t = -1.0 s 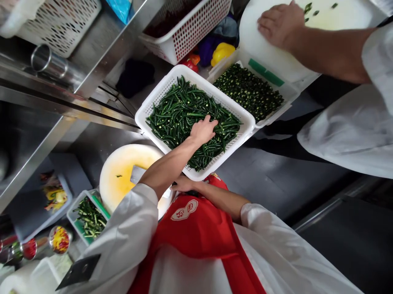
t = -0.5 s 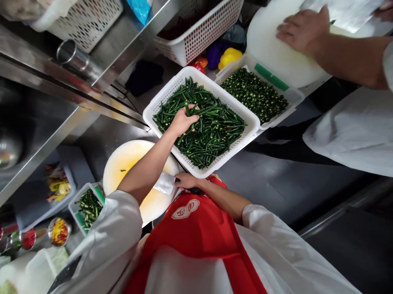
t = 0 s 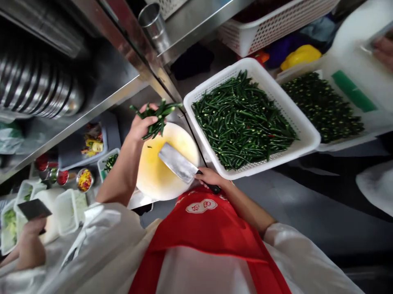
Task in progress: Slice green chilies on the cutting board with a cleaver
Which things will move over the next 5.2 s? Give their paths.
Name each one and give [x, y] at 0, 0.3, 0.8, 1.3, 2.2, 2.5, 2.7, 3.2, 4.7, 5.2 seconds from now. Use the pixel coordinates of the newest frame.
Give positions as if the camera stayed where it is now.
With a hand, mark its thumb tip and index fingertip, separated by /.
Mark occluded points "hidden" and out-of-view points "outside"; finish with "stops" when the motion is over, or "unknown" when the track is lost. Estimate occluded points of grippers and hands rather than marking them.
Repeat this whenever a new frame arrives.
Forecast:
steel cleaver: [179, 164] [179, 161] [178, 157] [184, 163] [181, 153] [181, 151] [180, 154] [174, 156] [185, 162] [181, 173]
bunch of green chilies: [157, 119] [138, 152] [153, 153] stops
small handful of green chilies: hidden hidden hidden hidden hidden hidden [221, 131] [209, 117] hidden hidden
left hand: [160, 118]/[158, 111] [138, 152]/[138, 147] [152, 157]/[150, 144] [211, 138]/[214, 137] [232, 145]/[226, 125] [228, 143]/[227, 125] [223, 139]/[229, 126] [214, 124]/[209, 105] [168, 169]/[173, 167] [173, 172]/[177, 173]
right hand: [194, 177]/[197, 178] [193, 176]/[198, 178] [191, 176]/[195, 179] [194, 174]/[198, 177] [258, 131]/[267, 134] [248, 126]/[269, 128] [255, 140]/[267, 138] [198, 172]/[206, 174] [201, 187]/[203, 185] [202, 196]/[205, 196]

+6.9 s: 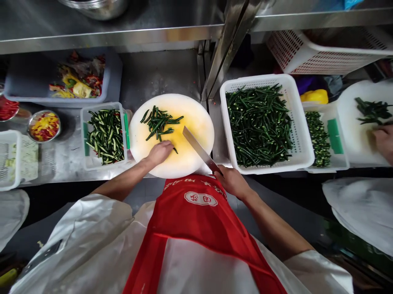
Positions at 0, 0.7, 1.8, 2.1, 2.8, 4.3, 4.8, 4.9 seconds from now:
steel cleaver: [199, 149] [185, 153] [195, 153] [194, 153] [195, 158] [193, 153] stops
green chili: hidden hidden hidden hidden [180, 120] [184, 151] stops
right hand: [216, 172]/[217, 174] [205, 172]/[208, 174] [213, 176]/[216, 181] [215, 175]/[219, 180] [217, 177]/[221, 184] [214, 172]/[217, 175] stops

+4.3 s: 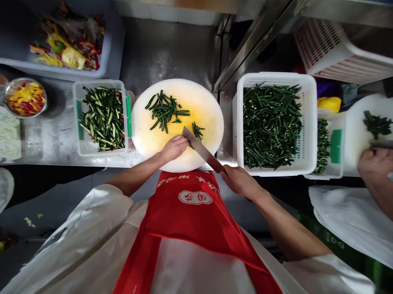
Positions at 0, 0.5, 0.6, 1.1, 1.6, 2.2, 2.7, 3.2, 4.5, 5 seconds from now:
steel cleaver: [200, 149] [198, 148] [199, 149] [200, 140] [198, 153] [200, 148] [196, 140] [193, 141] [204, 150] [199, 153]
green chili: [190, 145] [188, 146] [187, 146] [181, 143] hidden hidden hidden hidden hidden hidden
green chili: [183, 114] [183, 114] [183, 114] [183, 114] [187, 110] [189, 144] [189, 143] [186, 142] hidden hidden
left hand: [187, 146]/[189, 147] [183, 145]/[186, 145] [183, 145]/[186, 145] [178, 134]/[183, 135] [185, 113]/[185, 113] [186, 145]/[187, 144] [185, 144]/[187, 144] [184, 143]/[185, 143] [186, 143]/[188, 144] [170, 115]/[172, 115]
right hand: [221, 171]/[222, 174] [221, 173]/[224, 178] [221, 173]/[224, 177] [218, 166]/[221, 172] [218, 175]/[220, 180] [219, 174]/[221, 180] [212, 166]/[213, 170] [211, 166]/[212, 169] [217, 173]/[220, 178] [217, 176]/[220, 182]

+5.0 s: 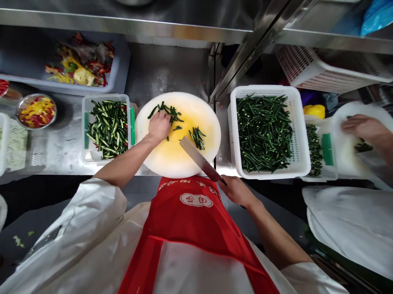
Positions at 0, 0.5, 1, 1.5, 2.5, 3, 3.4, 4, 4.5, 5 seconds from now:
steel cleaver: [199, 158] [203, 148] [200, 156] [202, 156] [197, 157] [192, 150] [209, 145] [202, 152] [199, 153] [199, 154]
green chili: hidden [184, 134] [189, 154] [189, 154] hidden hidden hidden hidden hidden hidden
green chili: hidden hidden hidden hidden hidden hidden hidden [188, 127] [188, 150] [186, 154]
left hand: [172, 123]/[173, 123] [183, 135]/[181, 133] [186, 152]/[187, 152] [186, 152]/[187, 153] [181, 152]/[183, 153] [179, 153]/[182, 153] [179, 121]/[181, 121] [183, 129]/[186, 128] [183, 147]/[185, 148] [187, 156]/[186, 151]
right hand: [217, 180]/[221, 186] [216, 172]/[217, 177] [219, 179]/[222, 185] [221, 179]/[222, 183] [215, 182]/[216, 188] [209, 171]/[210, 175] [222, 173]/[226, 179] [216, 174]/[214, 176] [215, 176]/[216, 180] [217, 178]/[219, 182]

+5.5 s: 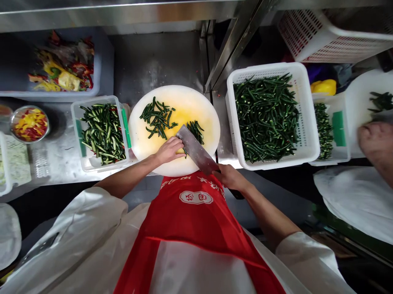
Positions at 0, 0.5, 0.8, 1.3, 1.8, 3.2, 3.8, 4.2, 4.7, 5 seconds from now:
steel cleaver: [196, 149] [194, 151] [191, 145] [196, 158] hidden [210, 138] [200, 161] [203, 148] stops
green chili: hidden hidden hidden hidden hidden hidden [184, 136] [185, 144] [192, 147] [186, 150]
left hand: [186, 156]/[184, 149] [185, 155]/[182, 148] [185, 155]/[180, 150] [173, 120]/[171, 121] [178, 137]/[181, 139] [179, 129]/[181, 129] [178, 135]/[182, 137] [182, 144]/[183, 143] [189, 148]/[192, 148] [182, 152]/[185, 151]
right hand: [214, 172]/[215, 176] [209, 172]/[210, 174] [207, 167]/[208, 170] [217, 178]/[217, 182] unknown

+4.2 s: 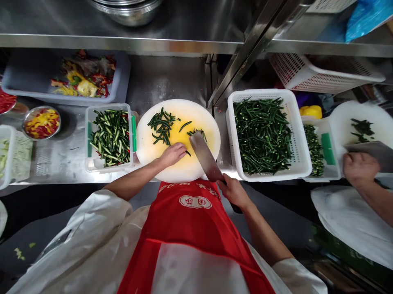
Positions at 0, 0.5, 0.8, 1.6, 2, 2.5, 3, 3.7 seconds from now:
steel cleaver: [204, 156] [206, 153] [205, 154] [193, 154] [203, 156] [201, 150] [199, 155] [194, 162]
curved green chili: [185, 125] [185, 125] [185, 125] [185, 125] [186, 123] [188, 151] [187, 151] hidden
left hand: [185, 152]/[186, 151] [191, 156]/[194, 156] [184, 159]/[187, 159] [186, 156]/[187, 156] [183, 128]/[184, 127] [185, 149]/[188, 148] [185, 153]/[187, 153] [173, 118]/[169, 118]
right hand: [217, 181]/[220, 184] [219, 180]/[220, 183] [221, 181]/[222, 185] [210, 177]/[211, 180] [220, 182]/[222, 186] [214, 174]/[215, 178] [217, 179]/[218, 183] [213, 182]/[217, 188]

